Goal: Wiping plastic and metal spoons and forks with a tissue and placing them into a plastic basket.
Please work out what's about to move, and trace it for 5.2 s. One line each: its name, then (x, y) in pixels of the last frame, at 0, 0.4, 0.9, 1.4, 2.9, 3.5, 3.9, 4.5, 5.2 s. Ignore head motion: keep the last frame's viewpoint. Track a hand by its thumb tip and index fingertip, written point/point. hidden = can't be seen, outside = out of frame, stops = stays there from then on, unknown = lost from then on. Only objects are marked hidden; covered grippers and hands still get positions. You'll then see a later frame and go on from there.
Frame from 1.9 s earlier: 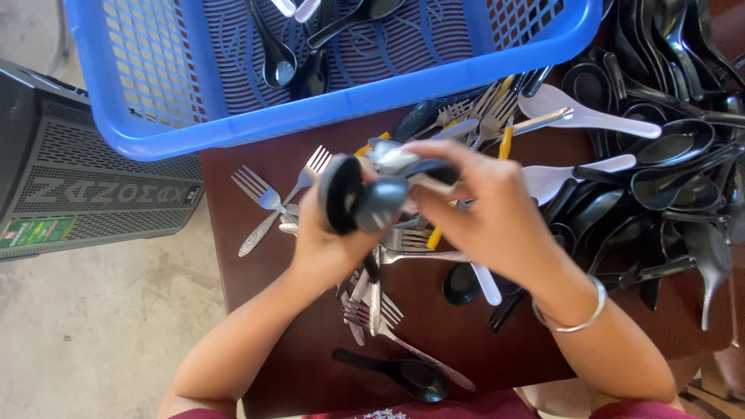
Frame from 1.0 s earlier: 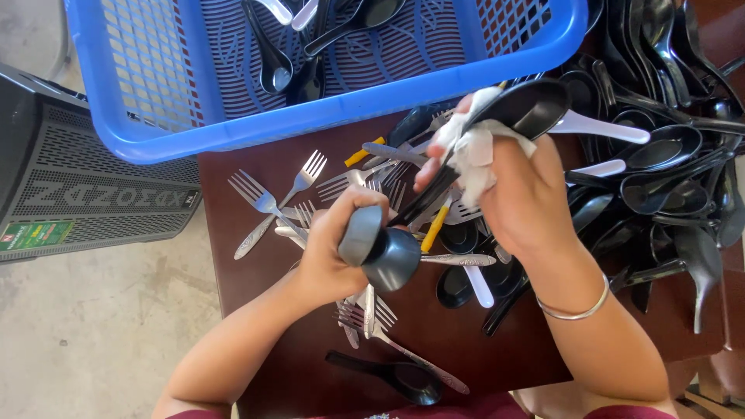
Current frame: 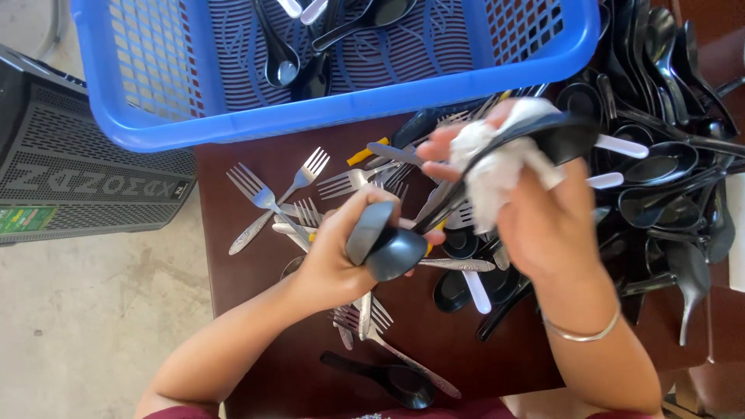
white tissue: (498, 157) (468, 193) (511, 187) (468, 266) (446, 216) (516, 174) (556, 111) (421, 199) (456, 196)
black plastic soup spoon: (518, 142) (500, 163) (457, 187) (435, 252) (380, 172) (368, 140) (478, 50) outside outside
black plastic soup spoon: (396, 253) (400, 283) (397, 281) (408, 293) (342, 236) (277, 184) (373, 190) (412, 189) (487, 159)
black plastic soup spoon: (368, 233) (366, 257) (348, 267) (367, 268) (301, 217) (249, 165) (351, 189) (375, 196) (396, 247)
left hand: (407, 261)/(393, 221) (400, 265)/(385, 231) (396, 257)/(363, 228) (393, 276)/(392, 233) (367, 218)/(320, 194) (317, 180)/(285, 160) (366, 202)/(385, 196) (404, 220)/(396, 167) (394, 255)/(408, 211)
right hand: (504, 148)/(483, 135) (474, 182)/(436, 168) (507, 186)/(504, 154) (479, 263)/(471, 235) (434, 213)/(426, 188) (460, 203)/(471, 169) (545, 98)/(545, 70) (406, 211)/(401, 165) (473, 179)/(438, 164)

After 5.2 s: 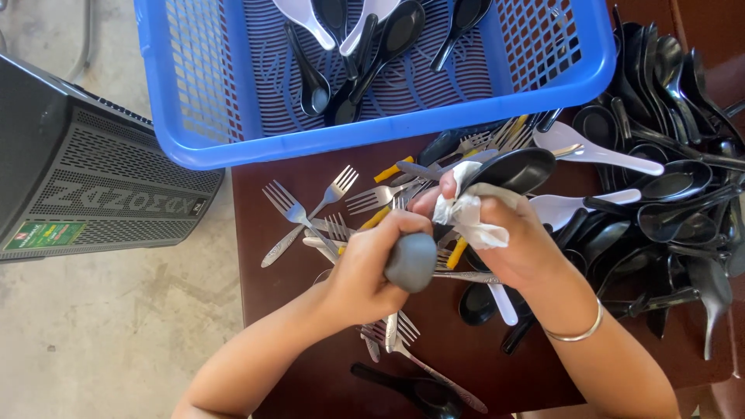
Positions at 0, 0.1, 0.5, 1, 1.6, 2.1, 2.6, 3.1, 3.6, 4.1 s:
white tissue: (469, 212) (468, 211) (473, 208) (518, 181) (451, 201) (439, 275) (461, 214) (429, 257) (456, 212) (432, 214)
black plastic soup spoon: (498, 178) (496, 175) (492, 180) (469, 180) (439, 220) (426, 269) (428, 208) (416, 247) (475, 200) (477, 179)
black plastic soup spoon: (411, 261) (413, 261) (405, 292) (389, 280) (394, 290) (396, 325) (323, 280) (351, 262) (383, 237) (354, 239)
left hand: (408, 268)/(423, 226) (410, 271)/(424, 230) (425, 282)/(420, 254) (415, 259)/(400, 245) (416, 256)/(402, 248) (432, 295)/(418, 286) (380, 246)/(350, 250) (402, 255)/(376, 228) (430, 263)/(404, 212) (411, 255)/(379, 211)
right hand: (486, 197)/(451, 182) (482, 200)/(446, 186) (475, 190)/(450, 185) (497, 185)/(489, 176) (481, 205)/(464, 174) (446, 283)/(436, 261) (452, 227)/(460, 198) (432, 267)/(419, 245) (449, 216)/(448, 197) (433, 231)/(431, 185)

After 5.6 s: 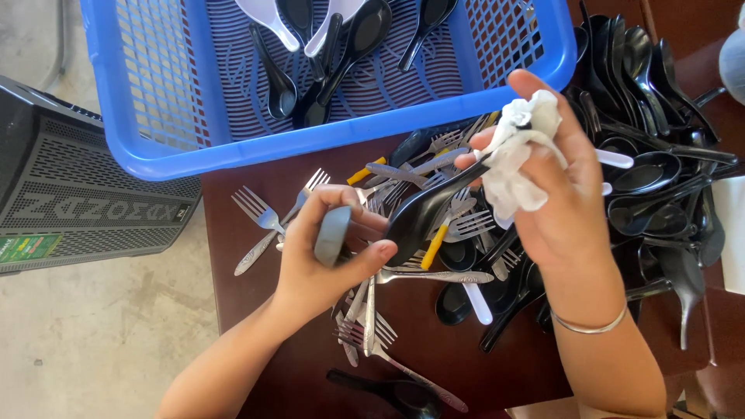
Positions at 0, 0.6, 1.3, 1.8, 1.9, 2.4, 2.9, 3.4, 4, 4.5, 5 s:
white tissue: (520, 154) (457, 192) (650, 117) (489, 176) (411, 217) (561, 171) (555, 168) (524, 157) (494, 163) (434, 250) (457, 236)
black plastic soup spoon: (436, 200) (437, 193) (525, 90) (395, 62) stops
black plastic soup spoon: (333, 235) (345, 246) (334, 216) (375, 238) (381, 243) (482, 177) (471, 177) (459, 177) (438, 179) (394, 245) (410, 239)
left hand: (387, 249)/(362, 212) (390, 260)/(369, 222) (347, 207)/(352, 183) (368, 228)/(367, 194) (378, 243)/(374, 203) (395, 251)/(404, 238) (397, 255)/(398, 259) (407, 265)/(405, 268) (378, 242)/(372, 241) (393, 258)/(384, 260) (409, 271)/(398, 235)
right hand: (520, 139)/(513, 87) (437, 198)/(430, 137) (626, 112)/(647, 105) (487, 171)/(494, 135) (431, 219)/(426, 172) (484, 194)/(476, 163) (497, 168)/(484, 157) (491, 167)/(479, 148) (514, 167)/(507, 133) (458, 251)/(443, 220) (442, 256)/(439, 220)

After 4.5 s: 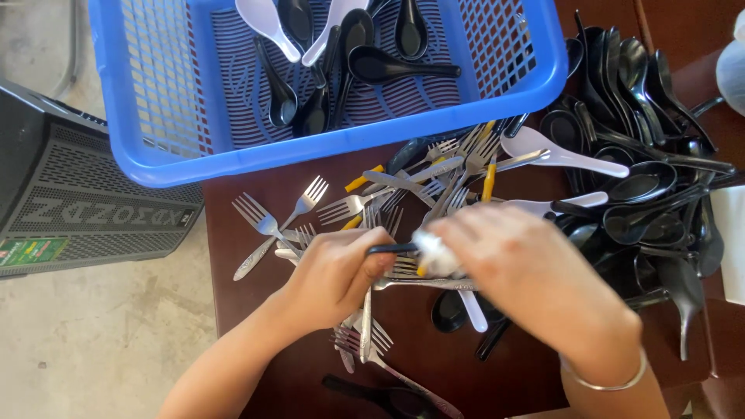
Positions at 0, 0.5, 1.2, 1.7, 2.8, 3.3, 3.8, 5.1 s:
white tissue: (435, 253) (458, 238) (486, 212) (621, 142) (640, 131) (631, 130) (655, 111) (481, 191)
black plastic soup spoon: (396, 248) (412, 242) (436, 223) (457, 149) (415, 3) stops
black plastic soup spoon: hidden hidden hidden hidden hidden hidden (622, 55) (407, 195)
black plastic soup spoon: hidden hidden hidden hidden hidden hidden (616, 45) (392, 203)
left hand: (394, 261)/(386, 263) (411, 274)/(400, 238) (404, 268)/(395, 268) (392, 273)/(410, 264) (422, 291)/(414, 270) (421, 284)/(416, 263) (419, 279)/(417, 255) (380, 224)/(404, 216)
right hand: (460, 253)/(445, 223) (443, 259)/(440, 223) (476, 217)/(464, 208) (578, 133)/(567, 126) (605, 140)/(641, 123) (602, 132)/(626, 115) (617, 115)/(643, 104) (507, 212)/(460, 148)

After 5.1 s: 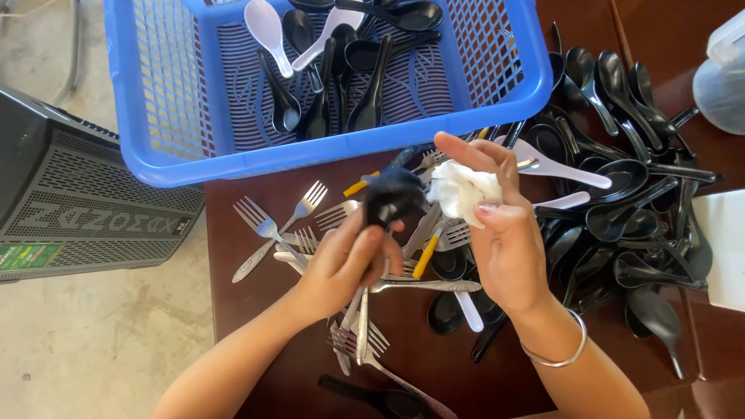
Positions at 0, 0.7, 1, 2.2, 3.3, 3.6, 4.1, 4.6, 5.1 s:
white tissue: (463, 191) (425, 185) (419, 195) (460, 205) (416, 226) (404, 241) (459, 183) (418, 202) (501, 178)
black plastic soup spoon: (396, 196) (398, 186) (391, 184) (418, 197) (399, 213) (415, 224) (470, 183) (463, 184) (453, 187)
black plastic soup spoon: (382, 204) (383, 192) (371, 187) (354, 208) (327, 225) (349, 255) (415, 258) (404, 246) (415, 269)
left hand: (370, 223)/(394, 216) (366, 217)/(396, 214) (377, 219)/(390, 213) (374, 236)/(382, 213) (361, 242)/(367, 218) (369, 245)/(361, 224) (384, 265)/(402, 225) (383, 266)/(400, 231) (366, 258)/(400, 217)
right hand: (487, 210)/(445, 150) (453, 210)/(428, 148) (416, 215)/(426, 145) (434, 202)/(496, 123) (420, 236)/(444, 182) (392, 258)/(388, 232) (457, 190)/(519, 111) (445, 206)/(435, 145) (500, 174)/(554, 100)

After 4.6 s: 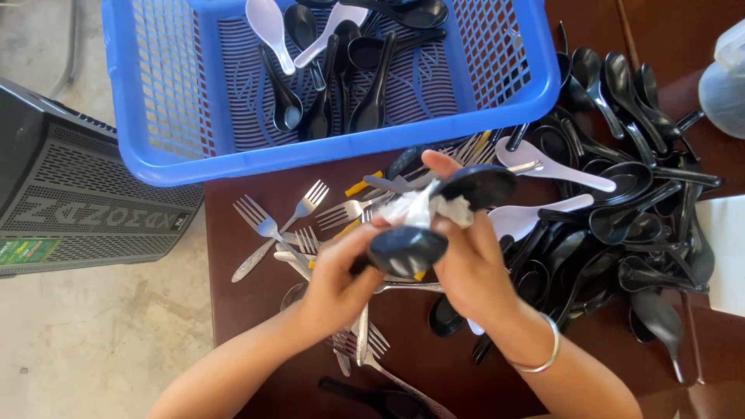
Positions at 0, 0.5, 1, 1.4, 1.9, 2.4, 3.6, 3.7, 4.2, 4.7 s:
white tissue: (421, 207) (508, 184) (490, 207) (478, 241) (425, 270) (484, 192) (439, 226) (463, 225) (522, 202) (577, 142)
black plastic soup spoon: (468, 189) (458, 192) (447, 237) (441, 271) (403, 263) (475, 197) (465, 204) (450, 215) (442, 228) (462, 78)
black plastic soup spoon: (406, 250) (418, 274) (428, 316) (431, 343) (363, 265) (334, 230) (371, 249) (367, 253) (381, 258) (344, 213)
left hand: (384, 270)/(403, 235) (367, 262)/(403, 221) (394, 286)/(418, 279) (415, 306)/(423, 302) (409, 303)/(386, 270) (384, 263)/(361, 237) (375, 270)/(369, 248) (375, 267)/(367, 246) (382, 270)/(363, 259) (363, 251)/(369, 245)
right hand: (450, 212)/(439, 148) (506, 179)/(565, 106) (506, 247)/(459, 191) (485, 272)/(453, 223) (444, 276)/(406, 249) (457, 213)/(456, 149) (428, 234)/(472, 115) (451, 228)/(501, 102) (517, 198)/(553, 87) (582, 137)/(581, 114)

